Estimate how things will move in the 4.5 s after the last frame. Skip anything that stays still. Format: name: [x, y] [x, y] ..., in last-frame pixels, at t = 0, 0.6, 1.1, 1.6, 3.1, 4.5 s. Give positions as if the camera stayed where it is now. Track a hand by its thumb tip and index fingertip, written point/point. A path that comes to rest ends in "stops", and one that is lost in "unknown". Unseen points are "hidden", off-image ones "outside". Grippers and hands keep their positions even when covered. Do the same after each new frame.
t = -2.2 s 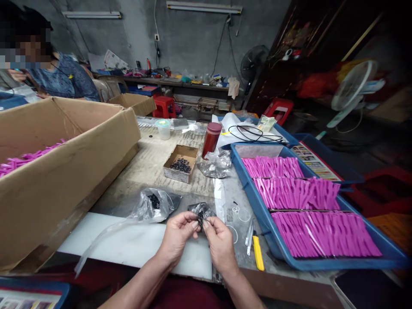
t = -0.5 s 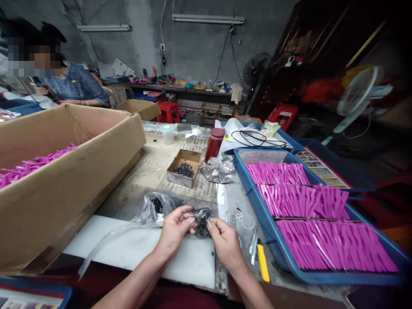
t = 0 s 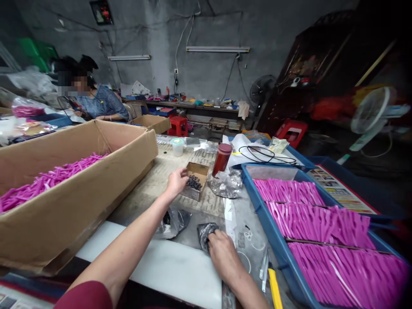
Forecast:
small black plastic part: hidden hidden hidden hidden [182, 220] [208, 237]
left hand: [188, 178]/[190, 170] [167, 220]/[167, 226] [168, 219]/[167, 224] [170, 220]/[169, 226] [183, 223]/[184, 217] [210, 238]/[209, 235]
right hand: [214, 242]/[208, 245] [212, 241]/[208, 244] [212, 241]/[209, 245] [212, 241]/[210, 245] [216, 239]/[213, 240] [217, 238]/[217, 240]

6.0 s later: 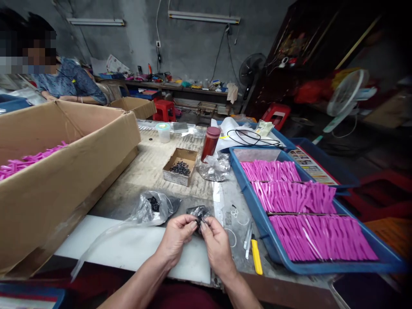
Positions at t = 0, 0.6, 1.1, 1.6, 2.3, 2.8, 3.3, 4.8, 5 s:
small black plastic part: [198, 222] [198, 223] [197, 224] [197, 224] [197, 225] [196, 225] [197, 226] [180, 178] [179, 165]
left hand: [198, 223]/[198, 221] [198, 224]/[197, 222] [197, 225]/[197, 225] [196, 225]/[197, 226] [197, 225]/[197, 226] [197, 225]/[196, 226] [197, 226]/[198, 227] [182, 180]/[181, 180] [181, 166]/[181, 167]

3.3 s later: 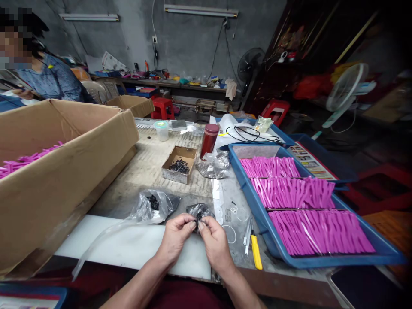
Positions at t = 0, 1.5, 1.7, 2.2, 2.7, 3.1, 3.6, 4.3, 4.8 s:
small black plastic part: [196, 223] [178, 176] [178, 164] hidden hidden hidden hidden hidden hidden
small black plastic part: hidden hidden hidden hidden hidden hidden [154, 202] [186, 216] [195, 222]
left hand: [196, 223]/[197, 225] [181, 178]/[180, 178] [180, 164]/[180, 165] [154, 196]/[157, 200] [154, 205]/[157, 209] [152, 204]/[155, 208] [155, 204]/[156, 205] [188, 216]/[187, 216] [196, 223]/[195, 224]
right hand: [199, 224]/[199, 229] [203, 218]/[198, 219] [200, 221]/[197, 222] [200, 221]/[197, 224] [201, 221]/[198, 224] [202, 220]/[199, 226] [204, 220]/[200, 220] [203, 222]/[197, 219] [201, 226]/[196, 222]

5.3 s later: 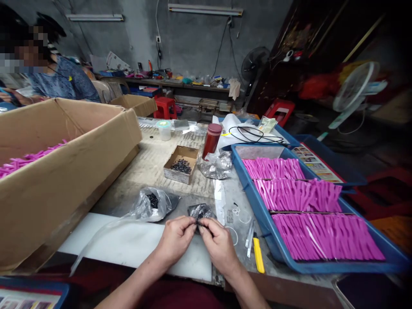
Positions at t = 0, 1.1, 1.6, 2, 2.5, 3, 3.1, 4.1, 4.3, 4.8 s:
small black plastic part: [196, 223] [197, 223] [197, 222] [197, 227] [198, 231] stops
left hand: [194, 225]/[199, 230] [195, 226]/[199, 234] [195, 224]/[201, 226] [192, 230]/[198, 235] [194, 233]/[197, 239] stops
right hand: [203, 228]/[195, 225] [202, 228]/[194, 227] [203, 229]/[195, 227] [206, 230]/[201, 224] [204, 235]/[201, 231] stops

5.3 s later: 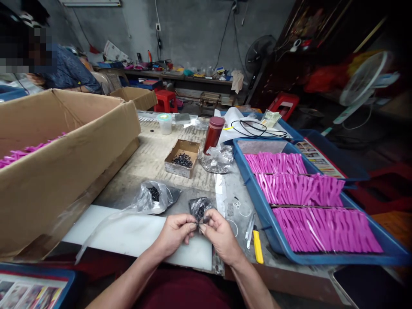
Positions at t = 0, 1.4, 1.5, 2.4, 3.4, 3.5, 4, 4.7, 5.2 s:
small black plastic part: [198, 225] [198, 222] [198, 222] [178, 160] [179, 154] hidden hidden hidden hidden
left hand: [197, 224]/[196, 231] [197, 223]/[197, 228] [197, 224]/[198, 229] [177, 163]/[179, 165] [178, 157]/[181, 156] [174, 159]/[177, 159] [154, 197]/[155, 203] [151, 197]/[156, 201] [163, 199]/[164, 201]
right hand: [200, 226]/[206, 224] [199, 222]/[201, 230] [199, 222]/[202, 230] [203, 215]/[197, 217] [201, 214]/[198, 216] [201, 214]/[198, 216] stops

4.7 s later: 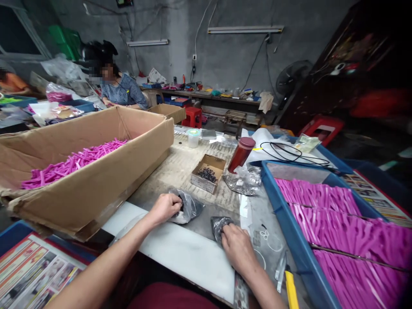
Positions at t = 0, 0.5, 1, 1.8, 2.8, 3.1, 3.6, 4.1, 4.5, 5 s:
small black plastic part: hidden [191, 205] [214, 226] [217, 229] [220, 228] [220, 228] [224, 231] [224, 231] [224, 233] [225, 236]
left hand: [179, 204]/[183, 209] [192, 208]/[192, 210] [216, 228]/[214, 230] [221, 231]/[217, 233] [222, 229]/[219, 232] [222, 229]/[220, 231] [225, 231]/[222, 232] [224, 232]/[222, 233] [224, 233]/[222, 234] [226, 235]/[224, 235]
right hand: [225, 233]/[223, 237] [228, 231]/[225, 238] [226, 232]/[224, 232] [230, 231]/[227, 234] [232, 232]/[228, 234] [232, 232]/[228, 233] [231, 238]/[227, 243] [230, 239]/[226, 245] stops

